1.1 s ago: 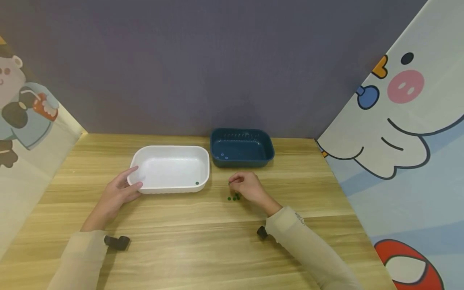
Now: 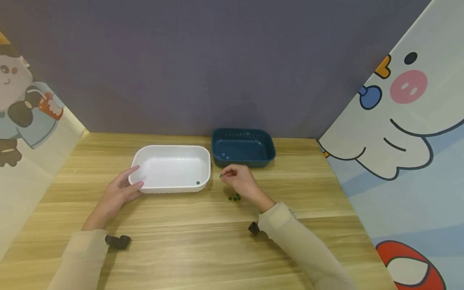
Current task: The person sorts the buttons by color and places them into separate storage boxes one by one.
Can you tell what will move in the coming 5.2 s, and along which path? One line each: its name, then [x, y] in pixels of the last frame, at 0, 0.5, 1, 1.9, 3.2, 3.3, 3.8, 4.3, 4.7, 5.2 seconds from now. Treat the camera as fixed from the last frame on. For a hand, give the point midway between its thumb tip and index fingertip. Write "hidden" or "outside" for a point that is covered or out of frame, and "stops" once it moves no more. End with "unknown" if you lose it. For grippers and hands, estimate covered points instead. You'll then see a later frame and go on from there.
small green button: [221, 176] [215, 172] [209, 168] [202, 172] hidden hidden hidden hidden hidden hidden
right hand: [222, 178] [215, 174] [210, 170] [204, 169] [231, 193] [233, 193] [241, 195] stops

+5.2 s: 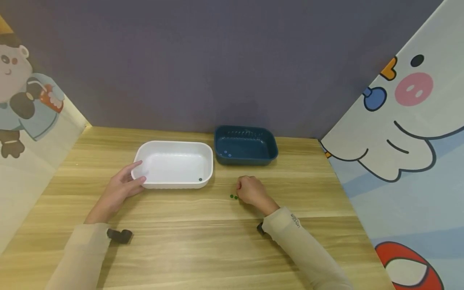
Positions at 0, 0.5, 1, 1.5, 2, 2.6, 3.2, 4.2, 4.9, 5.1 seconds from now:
small green button: hidden hidden [234, 186] [232, 179] [230, 174] [218, 172] [206, 170] [202, 172] stops
right hand: [241, 193] [238, 190] [234, 181] [234, 178] [231, 176] [219, 173] [209, 168] [220, 172] [233, 193] [234, 196]

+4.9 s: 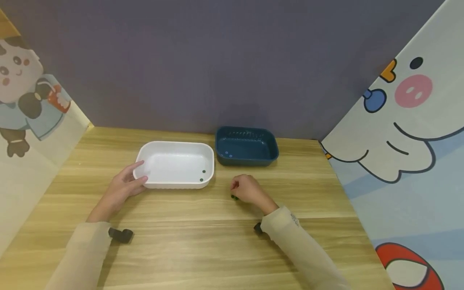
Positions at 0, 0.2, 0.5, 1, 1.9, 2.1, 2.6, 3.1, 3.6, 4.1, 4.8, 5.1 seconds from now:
small green button: [232, 197] hidden hidden hidden hidden hidden [227, 187] [226, 175] [219, 174] [213, 172] [189, 167] [189, 167]
right hand: [233, 193] [234, 196] [235, 197] [236, 198] [233, 197] [232, 197] [227, 189] [227, 178] [221, 174] [214, 174] [214, 173] [220, 174]

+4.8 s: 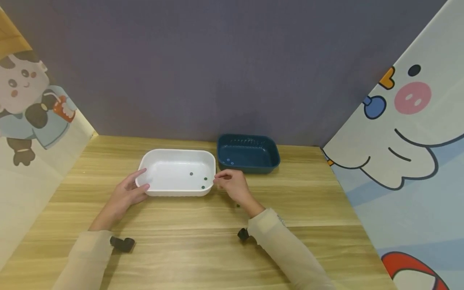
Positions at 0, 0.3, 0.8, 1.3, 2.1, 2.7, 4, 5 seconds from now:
small green button: [238, 205] [238, 205] [238, 205] hidden hidden hidden [216, 186] [207, 182]
right hand: [216, 180] [221, 180] [236, 195] [239, 204] [239, 204] [240, 205] [217, 189] [209, 182]

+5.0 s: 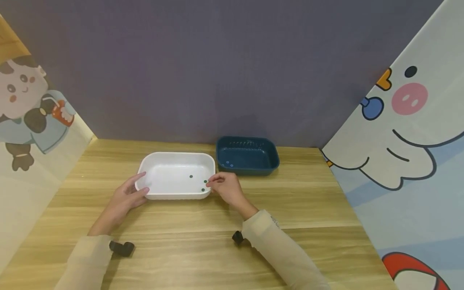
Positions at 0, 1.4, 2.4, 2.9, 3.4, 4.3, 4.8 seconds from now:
small green button: hidden [244, 207] hidden hidden [227, 194] [207, 186] [205, 184]
right hand: [209, 184] [245, 204] [250, 208] [242, 203] [231, 197] [208, 188] [206, 185]

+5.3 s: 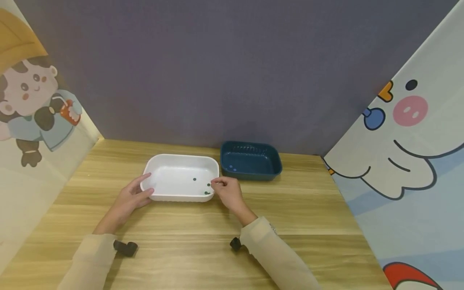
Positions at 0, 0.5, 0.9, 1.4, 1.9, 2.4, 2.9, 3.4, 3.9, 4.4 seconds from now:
white plastic storage box: [180, 177] [180, 177] [180, 177] [180, 178] [181, 175] [182, 169] [184, 166] [184, 162] stops
small green button: [208, 184] [208, 184] [208, 184] [208, 184] [209, 182] [210, 176] [210, 172] [210, 169] stops
small green button: [194, 180] [194, 180] [194, 180] [194, 180] [195, 177] [197, 171] [197, 167] [197, 164] stops
small green button: [208, 193] [208, 193] [208, 193] [208, 193] [210, 191] [209, 184] [209, 180] [209, 176] stops
left hand: [150, 183] [150, 183] [149, 184] [151, 186] [153, 182] [156, 175] [157, 171] [158, 167] stops
right hand: [213, 184] [215, 187] [214, 195] [213, 196] [214, 192] [214, 184] [215, 180] [214, 177] stops

